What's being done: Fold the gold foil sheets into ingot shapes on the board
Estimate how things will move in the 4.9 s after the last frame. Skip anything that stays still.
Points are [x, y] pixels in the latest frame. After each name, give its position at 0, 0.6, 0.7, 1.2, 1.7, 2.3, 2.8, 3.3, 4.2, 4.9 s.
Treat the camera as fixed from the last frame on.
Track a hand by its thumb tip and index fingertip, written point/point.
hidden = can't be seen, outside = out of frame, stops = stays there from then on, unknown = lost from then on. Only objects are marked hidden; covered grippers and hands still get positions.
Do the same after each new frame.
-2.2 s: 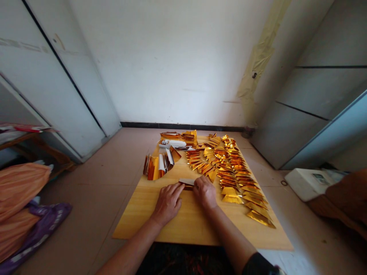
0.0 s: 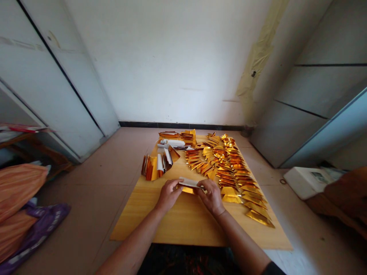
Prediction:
gold foil sheet: [189, 185] [188, 188] [189, 188] [189, 191] [187, 197] stops
left hand: [180, 187]/[183, 180] [179, 190]/[182, 183] [180, 190]/[182, 188] [172, 195]/[181, 194] [173, 199]/[182, 198] [183, 195]/[181, 199] [184, 197]/[186, 196] [183, 197]/[188, 193] [180, 196]/[187, 197] [185, 204]/[187, 203]
right hand: [199, 188]/[197, 188] [197, 190]/[194, 188] [197, 191]/[195, 189] [198, 194]/[194, 195] [198, 201]/[195, 204] [194, 190]/[194, 183] [189, 192]/[187, 192] [189, 197]/[188, 196] [192, 206]/[192, 205] [191, 210]/[191, 205]

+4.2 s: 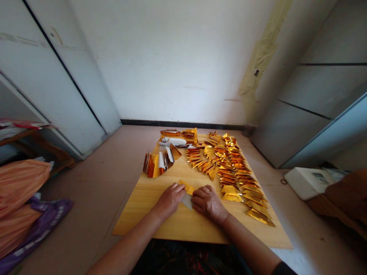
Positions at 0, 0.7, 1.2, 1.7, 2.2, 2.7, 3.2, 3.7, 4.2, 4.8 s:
left hand: [181, 194]/[188, 194] [186, 202]/[188, 200] [186, 209]/[190, 200] [184, 198]/[185, 202] [184, 197]/[186, 201] [185, 196]/[187, 198] [184, 196]/[186, 198] [186, 198]/[189, 200] [186, 198]/[186, 199] [181, 209]/[188, 202]
right hand: [193, 204]/[193, 203] [192, 208]/[192, 202] [193, 201]/[193, 202] [193, 195]/[195, 199] [193, 196]/[194, 199] [195, 195]/[193, 197] [196, 196]/[195, 198] [198, 197]/[194, 197] [193, 201]/[191, 203] [194, 205]/[190, 202]

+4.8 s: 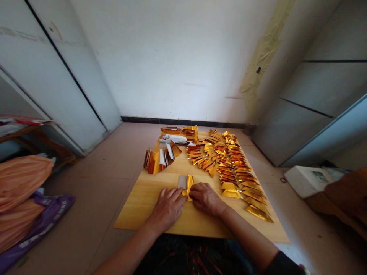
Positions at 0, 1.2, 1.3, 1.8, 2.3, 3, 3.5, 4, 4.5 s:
left hand: [181, 205]/[188, 198] [185, 200]/[188, 198] [184, 201]/[189, 197] [182, 202]/[188, 200] [183, 202]/[187, 201] [183, 202]/[188, 200] [183, 203]/[189, 197] [187, 199]/[188, 201] [187, 198]/[192, 195]
right hand: [193, 201]/[190, 198] [190, 193]/[191, 193] [190, 193]/[190, 193] [189, 190]/[192, 192] [188, 190]/[190, 190] [189, 190]/[192, 191] [194, 188]/[190, 190] [189, 187]/[189, 190] [195, 195]/[190, 187]

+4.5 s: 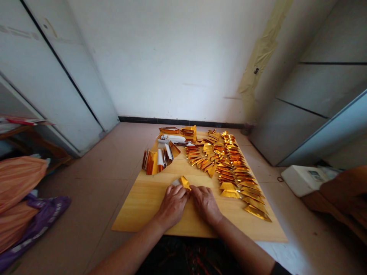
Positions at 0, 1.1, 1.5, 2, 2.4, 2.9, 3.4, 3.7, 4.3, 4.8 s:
gold foil sheet: [183, 184] [189, 183] [186, 190] [185, 192] [189, 188] [192, 185] stops
left hand: [186, 199]/[191, 195] [189, 189]/[191, 188] [186, 188]/[191, 187] [182, 187]/[183, 189] [184, 186]/[185, 186] [186, 188]/[186, 188] [186, 188]/[184, 188] [186, 186]/[184, 187] [189, 187]/[187, 190] [187, 187]/[187, 190]
right hand: [194, 196]/[189, 187] [196, 188]/[189, 181] [197, 184]/[192, 181] [191, 190]/[188, 189] [195, 182]/[189, 180] [194, 201]/[192, 196] [194, 194]/[196, 196] [193, 193]/[195, 194] [197, 189]/[195, 190] [196, 184]/[198, 187]

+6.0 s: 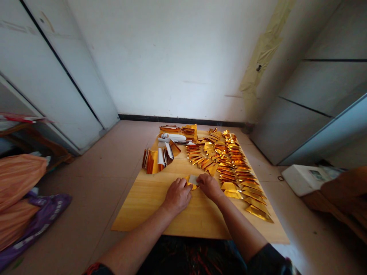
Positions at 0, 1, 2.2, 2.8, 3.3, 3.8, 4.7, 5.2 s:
left hand: [190, 190]/[193, 186] [187, 186]/[189, 187] [183, 189]/[185, 187] [183, 189]/[185, 190] [183, 189]/[184, 188] [182, 189]/[187, 186] [184, 190]/[187, 188] [186, 190]/[188, 188]
right hand: [201, 182]/[198, 183] [195, 188]/[192, 188] [191, 190]/[189, 193] [189, 187]/[188, 189] [189, 186]/[190, 185] [188, 186]/[190, 185] [191, 189]/[187, 192] [192, 191]/[188, 191]

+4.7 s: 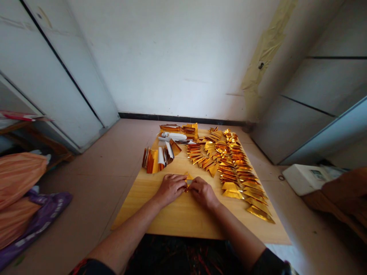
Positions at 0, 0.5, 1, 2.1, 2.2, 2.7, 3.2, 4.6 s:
left hand: [184, 189]/[188, 188] [186, 190]/[188, 188] [183, 190]/[192, 186] [185, 185]/[184, 188] [185, 185]/[184, 188] [184, 183]/[189, 184] [184, 180]/[188, 177] [183, 182]/[188, 179]
right hand: [191, 189]/[188, 192] [193, 191]/[188, 191] [193, 192]/[192, 192] [192, 189]/[193, 189] [193, 188]/[193, 189] [194, 187]/[193, 189] [197, 180]/[197, 182] [196, 182]/[196, 183]

